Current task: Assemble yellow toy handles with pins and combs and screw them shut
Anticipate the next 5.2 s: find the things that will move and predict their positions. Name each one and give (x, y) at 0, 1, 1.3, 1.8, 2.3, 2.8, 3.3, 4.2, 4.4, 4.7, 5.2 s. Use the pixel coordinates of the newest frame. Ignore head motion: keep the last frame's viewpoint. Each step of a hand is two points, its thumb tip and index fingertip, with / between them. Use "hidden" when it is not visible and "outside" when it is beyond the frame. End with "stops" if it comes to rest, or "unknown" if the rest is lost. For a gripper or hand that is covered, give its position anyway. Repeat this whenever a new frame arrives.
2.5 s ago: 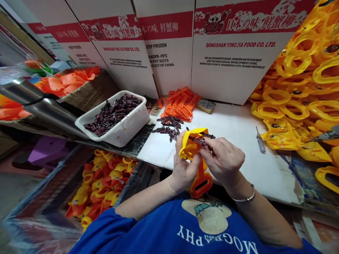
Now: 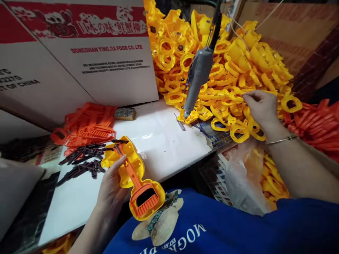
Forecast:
yellow duck shell half with orange comb: (135, 174) (143, 165) (141, 164) (130, 172) (128, 175) (140, 173) (142, 172) (149, 163) (150, 163) (148, 165) (151, 163)
yellow duck shell cover half: hidden (274, 66) (192, 131) (161, 159) (166, 163) (172, 152) (170, 148) (169, 153) (167, 155) (165, 157) (164, 158)
dark plastic pin: (121, 141) (127, 133) (114, 132) (107, 148) (109, 148) (129, 143) (131, 140) (145, 133) (147, 135) hidden hidden
right hand: (242, 94)/(241, 96) (264, 90)/(296, 65) (210, 138)/(205, 117) (165, 143)/(163, 138) (159, 149)/(151, 161) (168, 139)/(160, 153) (166, 135)/(156, 145) (163, 143)/(159, 144) (161, 145)/(157, 141) (159, 148)/(156, 143) (157, 150)/(154, 143)

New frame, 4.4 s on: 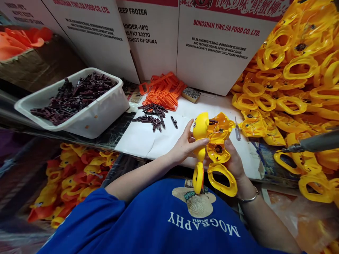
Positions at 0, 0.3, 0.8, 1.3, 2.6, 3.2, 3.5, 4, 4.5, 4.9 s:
left hand: (210, 139)/(195, 119) (213, 141)/(200, 120) (213, 142)/(194, 121) (215, 142)/(196, 120) (212, 140)/(201, 127) (214, 142)/(203, 127) (215, 143)/(204, 128) (215, 143)/(205, 130) (214, 141)/(203, 126) (214, 142)/(204, 126)
right hand: (223, 139)/(215, 133) (219, 141)/(214, 134) (218, 141)/(214, 133) (216, 142)/(213, 134) (216, 140)/(210, 133) (215, 142)/(211, 133) (213, 143)/(210, 134) stops

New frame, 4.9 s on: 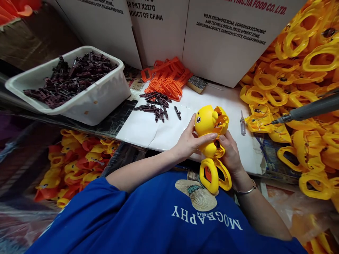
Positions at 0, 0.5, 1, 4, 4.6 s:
yellow duck shell half with orange comb: (208, 143) (207, 143) (207, 143) hidden (194, 141)
yellow duck shell cover half: (221, 144) (222, 144) (221, 145) (213, 145) (217, 143)
left hand: (221, 135)/(210, 118) (220, 135)/(205, 114) (220, 135)/(205, 114) unknown
right hand: (219, 134)/(214, 125) (220, 133)/(214, 124) (219, 135)/(214, 126) (207, 161)/(229, 130) (210, 157)/(235, 130)

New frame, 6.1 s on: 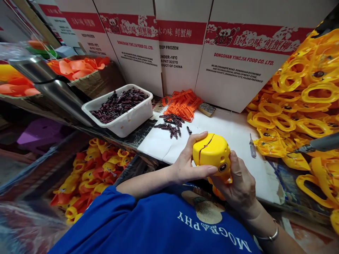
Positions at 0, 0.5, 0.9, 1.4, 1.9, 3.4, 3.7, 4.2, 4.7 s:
yellow duck shell half with orange comb: (201, 152) (196, 158) (197, 159) (199, 159) (198, 155) (199, 165) (194, 174) stops
yellow duck shell cover half: (217, 159) (212, 167) (212, 168) (214, 167) (213, 163) (213, 176) (208, 186) stops
left hand: (215, 177)/(207, 136) (210, 193)/(206, 143) (210, 195)/(211, 145) (214, 181)/(211, 144) (215, 180)/(210, 142) (211, 201)/(213, 154) (202, 169)/(212, 162) (203, 170)/(211, 168) (204, 169)/(210, 166)
right hand: (211, 172)/(235, 153) (210, 179)/(232, 167) (213, 180)/(230, 166) (211, 180)/(230, 165) (210, 179)/(229, 165) (202, 191)/(224, 157) (198, 198)/(215, 166) (198, 197)/(212, 169) (198, 197)/(214, 170)

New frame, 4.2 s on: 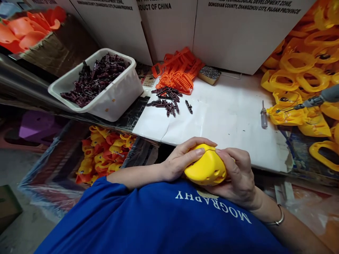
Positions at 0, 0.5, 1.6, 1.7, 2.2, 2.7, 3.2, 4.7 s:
yellow duck shell half with orange comb: (196, 155) (196, 155) (196, 152) (196, 152) (206, 143) (209, 146) (208, 149) (215, 139)
yellow duck shell cover half: (209, 168) (210, 168) (211, 165) (211, 165) (224, 153) (227, 157) (226, 158) (231, 140)
left hand: (205, 151)/(215, 147) (206, 151)/(214, 146) (204, 151)/(213, 144) (205, 153)/(213, 144) (209, 176)/(221, 126) (208, 183)/(221, 130) (210, 184)/(221, 131) (219, 128)/(219, 112)
right hand: (201, 176)/(216, 150) (200, 176)/(218, 150) (200, 175)/(219, 147) (200, 175)/(218, 147) (216, 172)/(238, 134) (210, 175)/(242, 137) (209, 174)/(240, 139) (224, 144)/(234, 115)

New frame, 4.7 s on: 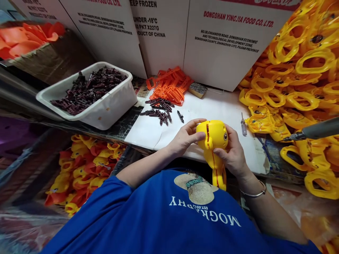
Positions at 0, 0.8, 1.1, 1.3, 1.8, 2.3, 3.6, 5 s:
yellow duck shell half with orange comb: (204, 145) (211, 141) (210, 142) (209, 142) (206, 147) (202, 147) (199, 151) (197, 149)
yellow duck shell cover half: (218, 145) (225, 141) (225, 140) (227, 145) (225, 157) (222, 156) (216, 158) (214, 156)
left hand: (207, 135)/(207, 121) (216, 128)/(215, 113) (216, 136)/(215, 112) (216, 156)/(218, 109) (217, 177)/(216, 127) (210, 179)/(211, 128) (207, 173)/(212, 137) (215, 174)/(209, 135)
right hand: (212, 149)/(219, 124) (220, 144)/(224, 117) (217, 150)/(227, 119) (209, 164)/(239, 127) (202, 172)/(244, 140) (199, 174)/(243, 143) (197, 174)/(229, 142) (196, 171)/(230, 144)

